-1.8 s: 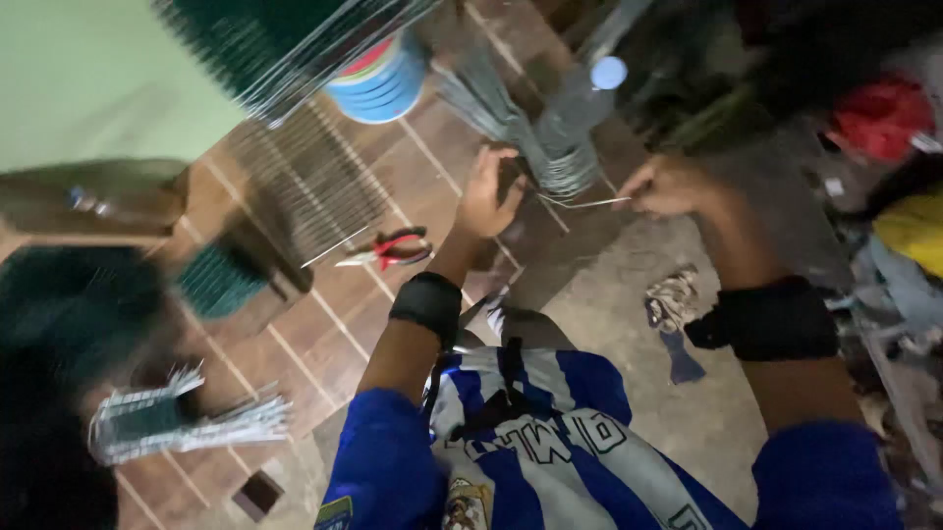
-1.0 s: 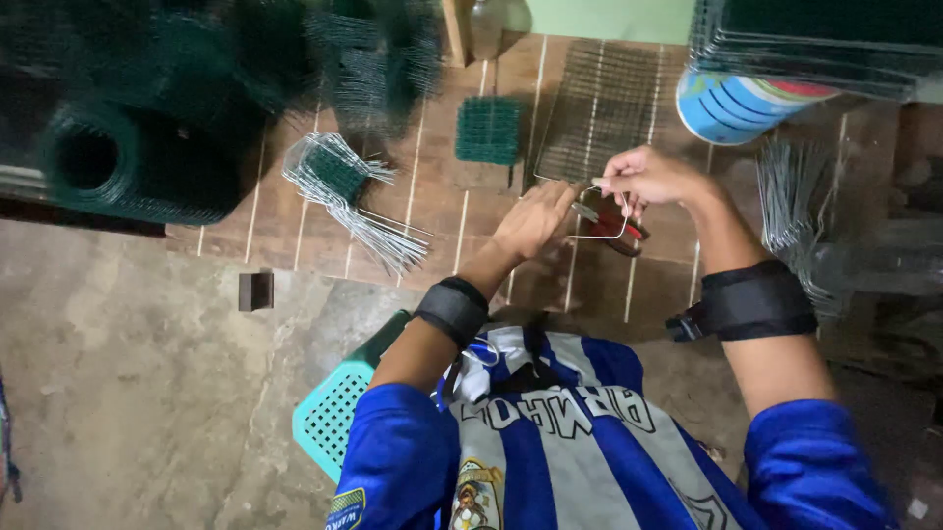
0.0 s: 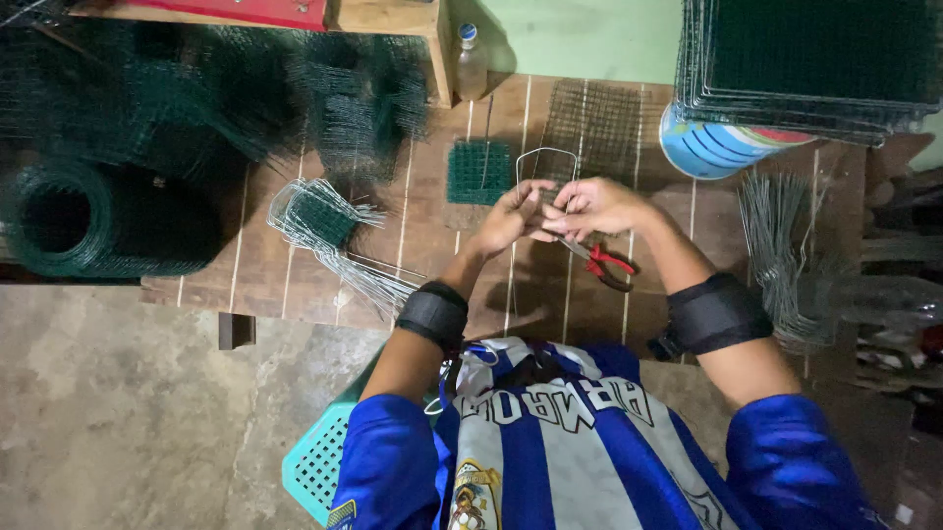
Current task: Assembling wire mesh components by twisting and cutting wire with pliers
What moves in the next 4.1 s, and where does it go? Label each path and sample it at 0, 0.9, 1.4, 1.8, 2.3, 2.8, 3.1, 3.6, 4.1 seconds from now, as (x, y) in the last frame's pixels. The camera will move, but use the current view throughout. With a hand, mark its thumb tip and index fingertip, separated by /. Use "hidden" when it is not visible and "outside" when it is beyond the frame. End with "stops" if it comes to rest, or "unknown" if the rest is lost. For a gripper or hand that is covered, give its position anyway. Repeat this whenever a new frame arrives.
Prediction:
bent silver wire frame: (547, 169) (530, 173) (520, 186) (517, 184) (518, 182) (520, 190) (525, 197) (523, 182) (522, 190)
left hand: (537, 192)/(554, 186) (507, 212)/(522, 207) (508, 232)/(512, 238) (507, 222)/(513, 226) (501, 222)/(508, 223) (449, 226)/(449, 227) (428, 197)/(415, 193) (436, 196)/(415, 181) (427, 186)/(416, 178)
right hand: (560, 221)/(556, 212) (547, 211)/(549, 218) (551, 219)/(554, 227) (537, 225)/(541, 237) (541, 227)/(541, 232) (536, 211)/(532, 217) (530, 209)/(527, 214) (477, 188)/(484, 196) (479, 178)/(478, 184)

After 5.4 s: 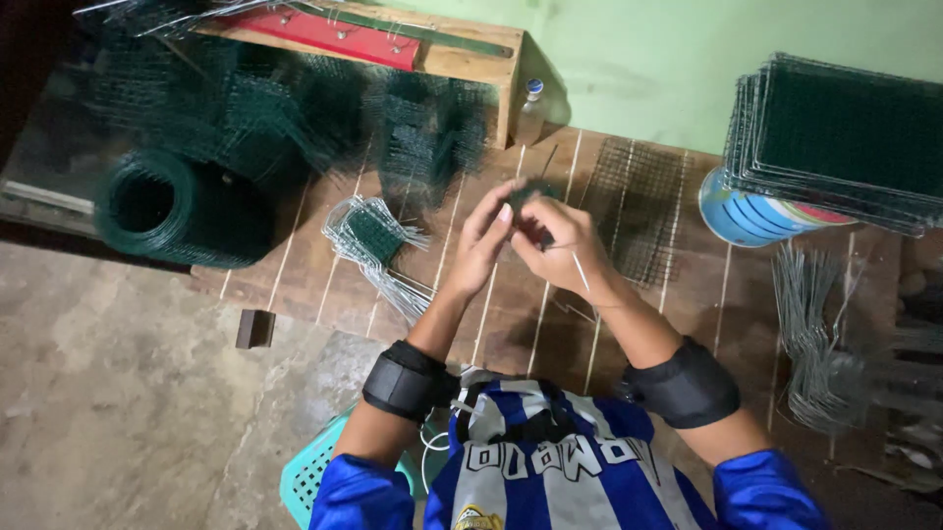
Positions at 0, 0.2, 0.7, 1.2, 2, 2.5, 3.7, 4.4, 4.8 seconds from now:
bent silver wire frame: (575, 265) (564, 264) (556, 266) (542, 214) (550, 200) (555, 206) (565, 226) stops
small green mesh square: (530, 203) (515, 213) (506, 220) (527, 222) (542, 212) (549, 220) (558, 234) stops
left hand: (508, 210)/(521, 183) (494, 215)/(514, 198) (464, 204)/(481, 183) (494, 214)/(512, 195) (528, 238)/(532, 193) (531, 242)/(536, 199) (539, 260)/(546, 213) (533, 259)/(547, 221) (531, 264)/(546, 221)
right hand: (512, 230)/(521, 220) (498, 242)/(507, 237) (534, 283)/(556, 267) (559, 260)/(565, 248) (579, 241)/(578, 234) (580, 246)/(579, 239) (585, 264)/(581, 259) stops

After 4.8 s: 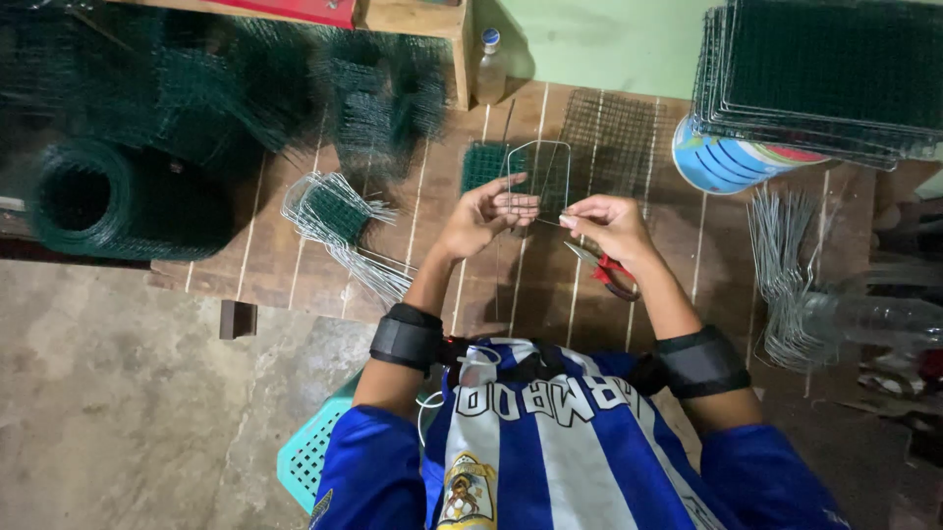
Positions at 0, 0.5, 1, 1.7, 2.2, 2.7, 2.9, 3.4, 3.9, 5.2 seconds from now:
bent silver wire frame: (538, 180) (537, 183) (540, 181) (542, 183) (545, 182) (546, 184) (548, 185) (555, 189) (565, 180) (567, 178)
small green mesh square: (536, 187) (535, 190) (542, 193) (542, 191) (545, 190) (546, 190) (548, 191) (555, 195) (562, 187) (564, 184)
left hand: (513, 220)/(525, 175) (515, 221)/(526, 182) (523, 225)/(530, 181) (522, 224)/(533, 183) (525, 228)/(540, 185) (527, 226)/(539, 185) (530, 227)/(542, 186) (530, 229)/(543, 184) (525, 213)/(524, 204) (524, 203)/(527, 196)
right hand: (570, 222)/(568, 213) (570, 224)/(568, 215) (580, 214)/(575, 210) (580, 214)/(571, 211) (572, 209)/(573, 215) (583, 205)/(574, 217) (571, 210)/(573, 217) (573, 210)/(570, 217) (581, 201)/(574, 207) (573, 206)/(567, 211)

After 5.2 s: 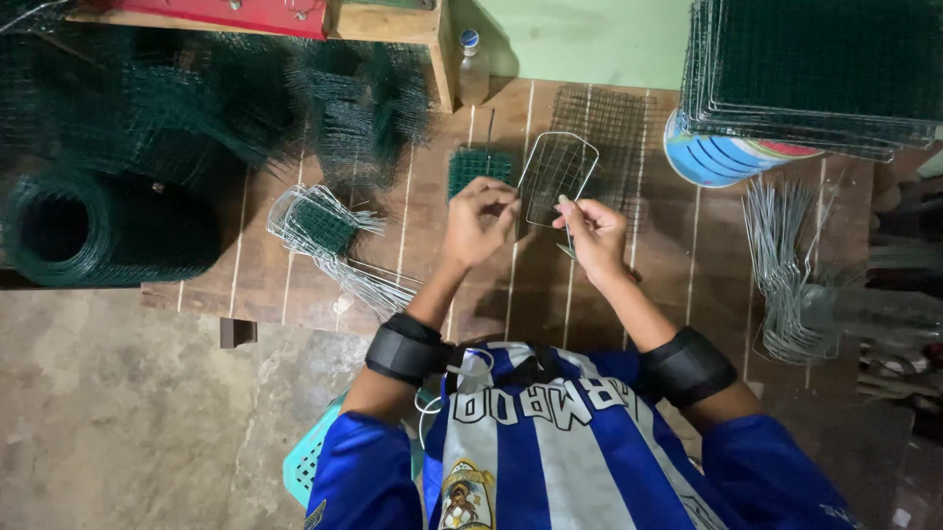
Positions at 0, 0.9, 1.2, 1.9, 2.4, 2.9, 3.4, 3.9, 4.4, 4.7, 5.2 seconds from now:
bent silver wire frame: (557, 177) (550, 180) (553, 178) (540, 191) (538, 193) (541, 191) (542, 200) (545, 207) (544, 211) stops
small green mesh square: (554, 183) (548, 184) (551, 183) (538, 196) (536, 198) (540, 195) (540, 205) (543, 214) (542, 220) stops
left hand: (514, 203)/(516, 196) (510, 195)/(490, 192) (512, 191)/(495, 186) (514, 185)/(506, 168) (508, 183)/(505, 175) (512, 181)/(508, 177) (516, 190)/(511, 185) (522, 196)/(517, 190) (521, 197)/(516, 195) stops
right hand: (564, 204)/(558, 209) (556, 212)/(554, 222) (557, 212)/(556, 225) (554, 224)/(553, 236) (551, 227)/(553, 242) (568, 216)/(554, 230) (575, 196)/(571, 190) (577, 206)/(576, 201) (579, 207)/(573, 208) (582, 203)/(574, 202) (574, 208)/(572, 204)

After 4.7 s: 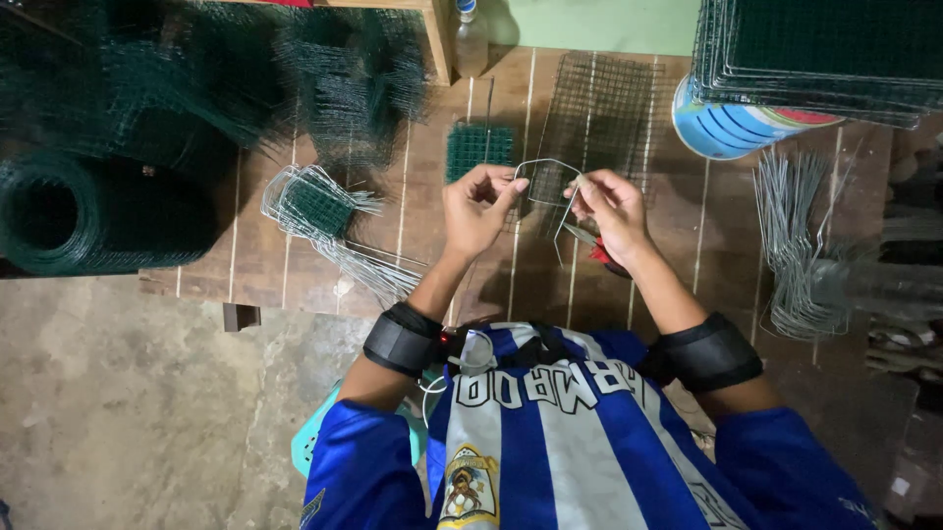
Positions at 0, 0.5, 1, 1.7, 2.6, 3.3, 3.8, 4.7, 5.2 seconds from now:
bent silver wire frame: (545, 193) (542, 197) (549, 202) (547, 197) (560, 212) (555, 208) (553, 208) (547, 201) (546, 203)
small green mesh square: (542, 202) (539, 204) (543, 209) (542, 205) (554, 223) (551, 219) (549, 219) (544, 211) (543, 213)
left hand: (521, 182)/(516, 176) (520, 184)/(515, 180) (529, 195)/(524, 186) (525, 185)/(517, 184) (535, 193)/(531, 187) (533, 193)/(528, 185) (527, 189)/(524, 182) stops
right hand: (585, 185)/(576, 184) (576, 190)/(574, 185) (576, 194)/(591, 191) (581, 192)/(576, 182) (587, 219)/(591, 212) (587, 203)/(596, 203) (599, 192)/(592, 197) (576, 199)/(578, 186) (577, 202)/(579, 192)

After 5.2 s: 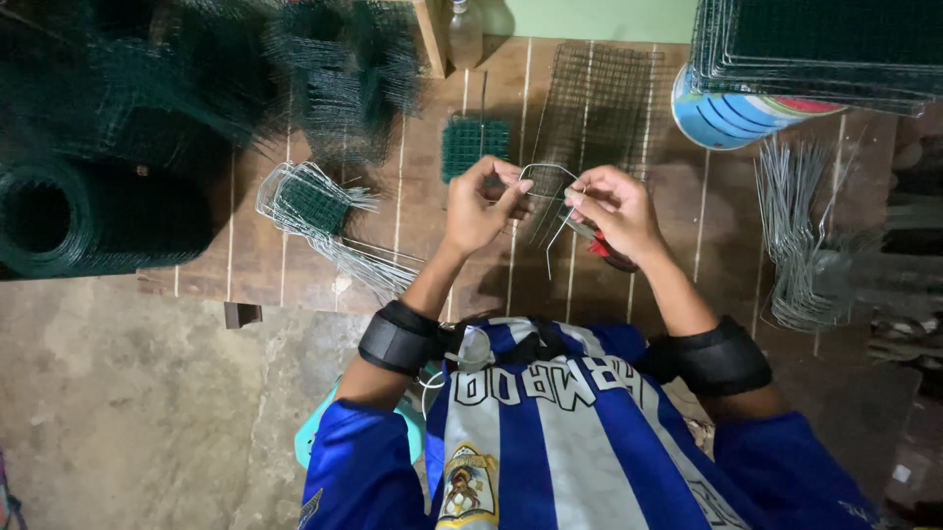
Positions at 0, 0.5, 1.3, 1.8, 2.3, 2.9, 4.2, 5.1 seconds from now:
small green mesh square: (542, 209) (540, 207) (543, 216) (544, 218) (545, 209) (543, 201) (548, 195) (552, 192)
right hand: (576, 197)/(578, 187) (569, 198)/(575, 186) (575, 225)/(573, 209) (570, 223)/(582, 211) (565, 218)/(583, 187) (573, 205)/(573, 184) (575, 177)/(575, 188) (578, 174)/(582, 187)

